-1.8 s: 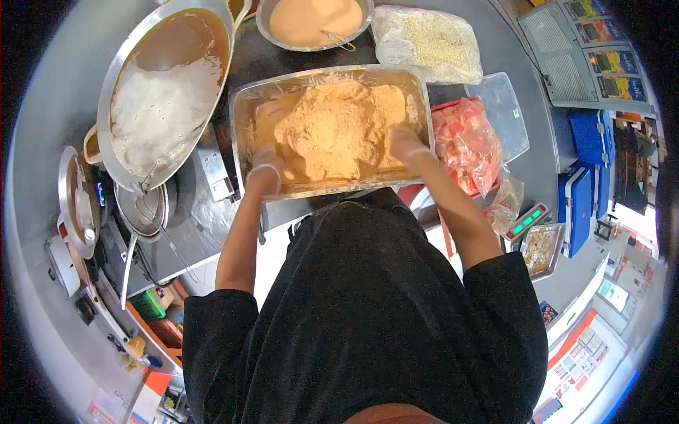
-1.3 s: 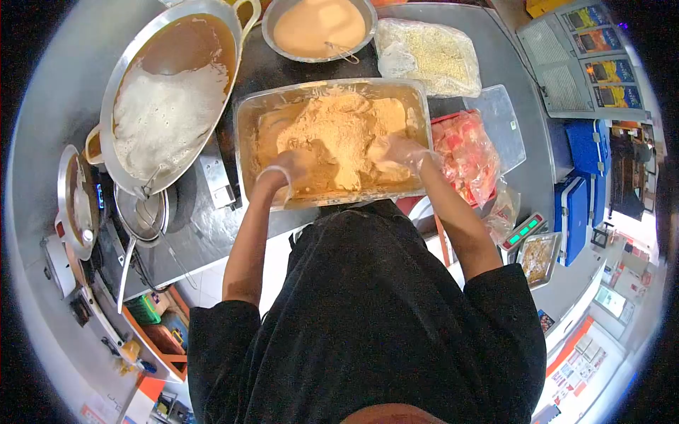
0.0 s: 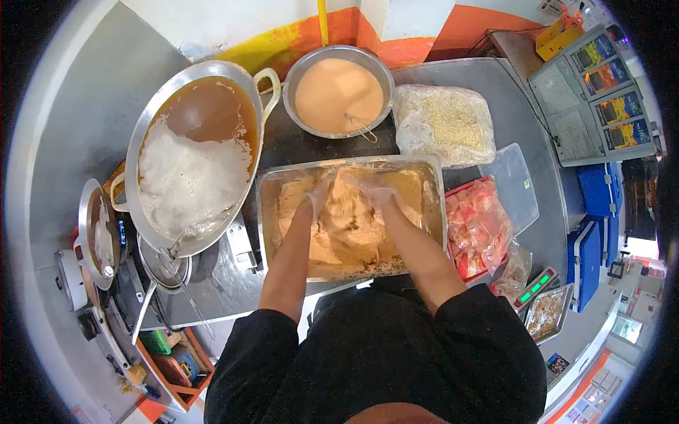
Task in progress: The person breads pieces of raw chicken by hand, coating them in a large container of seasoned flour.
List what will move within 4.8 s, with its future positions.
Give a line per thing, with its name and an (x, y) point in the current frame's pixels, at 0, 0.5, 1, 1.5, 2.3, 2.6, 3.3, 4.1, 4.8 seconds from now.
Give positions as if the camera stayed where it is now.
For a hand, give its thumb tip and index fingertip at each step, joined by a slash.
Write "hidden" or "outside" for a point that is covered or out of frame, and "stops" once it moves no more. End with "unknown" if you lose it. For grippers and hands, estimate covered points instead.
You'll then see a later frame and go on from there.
flour-coated chicken pieces: (346, 201) (353, 214) (350, 213) (348, 221) (351, 216) (355, 215) (354, 215) (350, 210) (348, 208)
left hand: (315, 174)/(324, 175) (332, 216)/(317, 200) (302, 201)/(300, 205) (306, 201)/(305, 204) (300, 207)/(300, 210) (350, 208)/(339, 216) (332, 216)/(326, 222) (310, 203)/(304, 214) (299, 210)/(286, 209)
right hand: (355, 183)/(357, 175) (381, 185)/(386, 188) (390, 200)/(397, 189) (389, 197)/(376, 194) (402, 201)/(400, 189) (371, 207)/(379, 206) (387, 211)/(374, 199) (381, 199)/(393, 197) (392, 209)/(396, 205)

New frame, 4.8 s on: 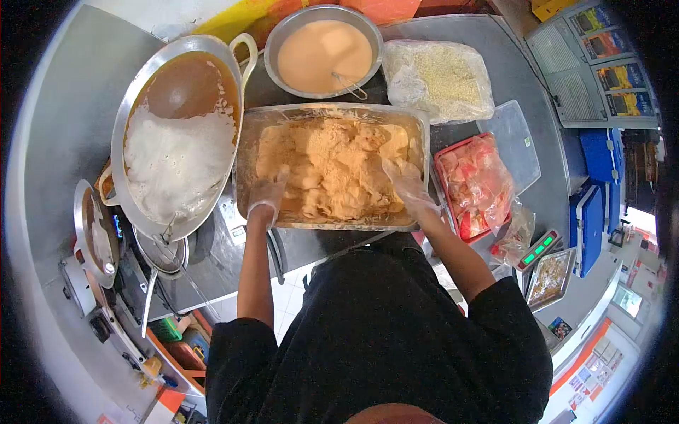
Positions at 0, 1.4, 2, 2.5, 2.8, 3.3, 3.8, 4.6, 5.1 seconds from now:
flour-coated chicken pieces: (342, 170) (348, 185) (339, 188) (343, 192) (344, 181) (336, 183) (337, 189) (341, 186) (346, 183)
left hand: (289, 176)/(277, 176) (313, 223)/(308, 200) (310, 202)/(304, 195) (337, 187)/(323, 184) (289, 176)/(286, 184) (298, 153)/(302, 150) (308, 136)/(307, 141) (311, 166)/(312, 173) (309, 191)/(302, 184)
right hand: (388, 168)/(391, 163) (391, 174)/(398, 174) (371, 176)/(366, 173) (355, 172)/(351, 168) (391, 143)/(394, 144) (355, 154)/(359, 149) (331, 151)/(338, 142) (357, 152)/(356, 159) (386, 158)/(390, 150)

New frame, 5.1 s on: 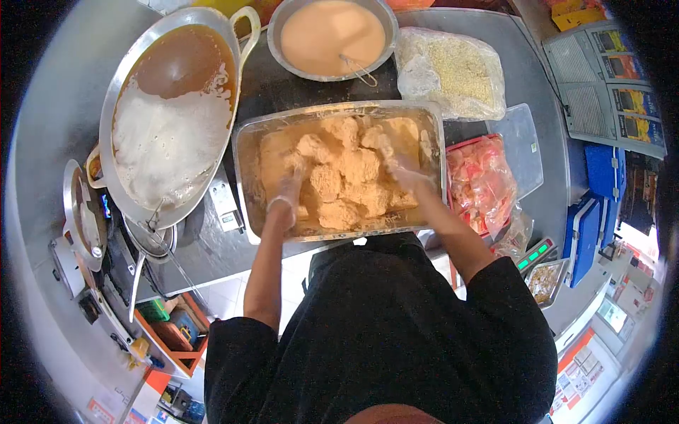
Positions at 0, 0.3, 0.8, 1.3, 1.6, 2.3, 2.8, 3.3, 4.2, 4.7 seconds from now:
flour-coated chicken pieces: (346, 173) (344, 174) (341, 173) (339, 170) (335, 172) (337, 165) (348, 167) (343, 165) (339, 161) (340, 175)
left hand: (306, 180)/(298, 171) (322, 151)/(321, 148) (317, 173)/(309, 174) (286, 174)/(286, 175) (320, 173)/(311, 177) (313, 160)/(311, 163) (283, 157)/(289, 151) (296, 154)/(297, 146) (294, 180)/(283, 168) (306, 156)/(303, 156)
right hand: (389, 150)/(394, 141) (359, 164)/(355, 149) (365, 165)/(366, 158) (377, 186)/(372, 157) (355, 170)/(352, 162) (356, 187)/(355, 167) (392, 137)/(399, 132) (361, 141)/(361, 126) (379, 150)/(387, 145) (357, 158)/(358, 143)

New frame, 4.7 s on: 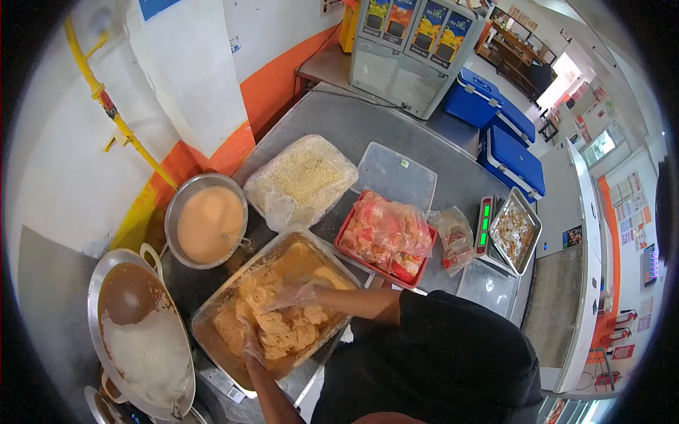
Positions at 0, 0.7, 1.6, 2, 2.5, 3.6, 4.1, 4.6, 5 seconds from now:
left hand: (246, 318)/(248, 319) (264, 314)/(265, 316) (280, 350)/(275, 336) (274, 350)/(261, 340) (268, 319)/(263, 323) (238, 329)/(238, 333) (233, 318)/(239, 317) (239, 306)/(234, 312) (246, 330)/(242, 331)
right hand: (269, 299)/(270, 287) (271, 306)/(270, 295) (279, 329)/(278, 306) (291, 299)/(287, 291) (280, 328)/(273, 309) (280, 267)/(281, 257) (258, 288)/(257, 282) (250, 289)/(254, 282) (279, 285)/(277, 273)

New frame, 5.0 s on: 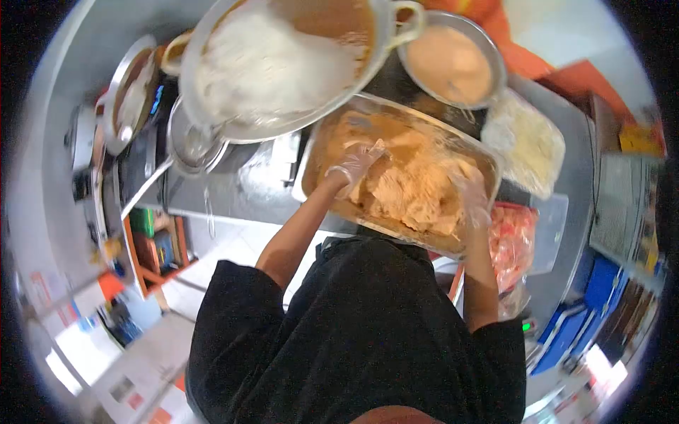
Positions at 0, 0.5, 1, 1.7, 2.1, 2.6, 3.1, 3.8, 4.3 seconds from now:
flour-coated chicken pieces: (414, 189) (397, 181) (389, 185) (402, 179) (413, 182) (388, 176) stops
left hand: (381, 156)/(367, 147) (392, 153)/(392, 174) (362, 166)/(354, 169) (419, 179)/(409, 191) (398, 180)/(388, 177) (454, 207)/(449, 194) (442, 203)/(443, 199) (151, 196)/(159, 196) (152, 179)/(157, 177)
right hand: (452, 174)/(456, 163) (415, 165)/(427, 158) (450, 198)/(457, 193) (435, 193)/(440, 186) (467, 231)/(470, 220) (449, 197)/(446, 194) (458, 186)/(453, 186) (381, 195)/(390, 193) (351, 207)/(347, 219)

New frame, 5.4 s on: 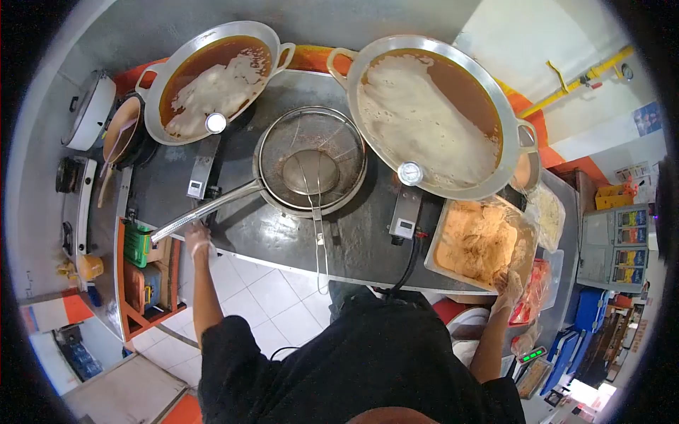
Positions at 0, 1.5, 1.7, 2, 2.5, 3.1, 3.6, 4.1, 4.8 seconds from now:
flour-coated chicken pieces: (480, 240) (468, 241) (477, 243) (487, 246) (486, 245) (468, 239) (474, 238) (472, 236) (494, 240)
left hand: (201, 222)/(199, 221) (442, 234)/(445, 216) (476, 211)/(458, 207) (466, 217)/(453, 218) (498, 216)/(476, 222) (474, 224)/(455, 237) (470, 218)/(453, 223) (479, 246)/(463, 253) (485, 227)/(476, 227)
right hand: (512, 270)/(509, 273) (512, 216)/(499, 221) (511, 223)/(497, 218) (526, 243)/(521, 237) (510, 232)/(501, 226) unknown

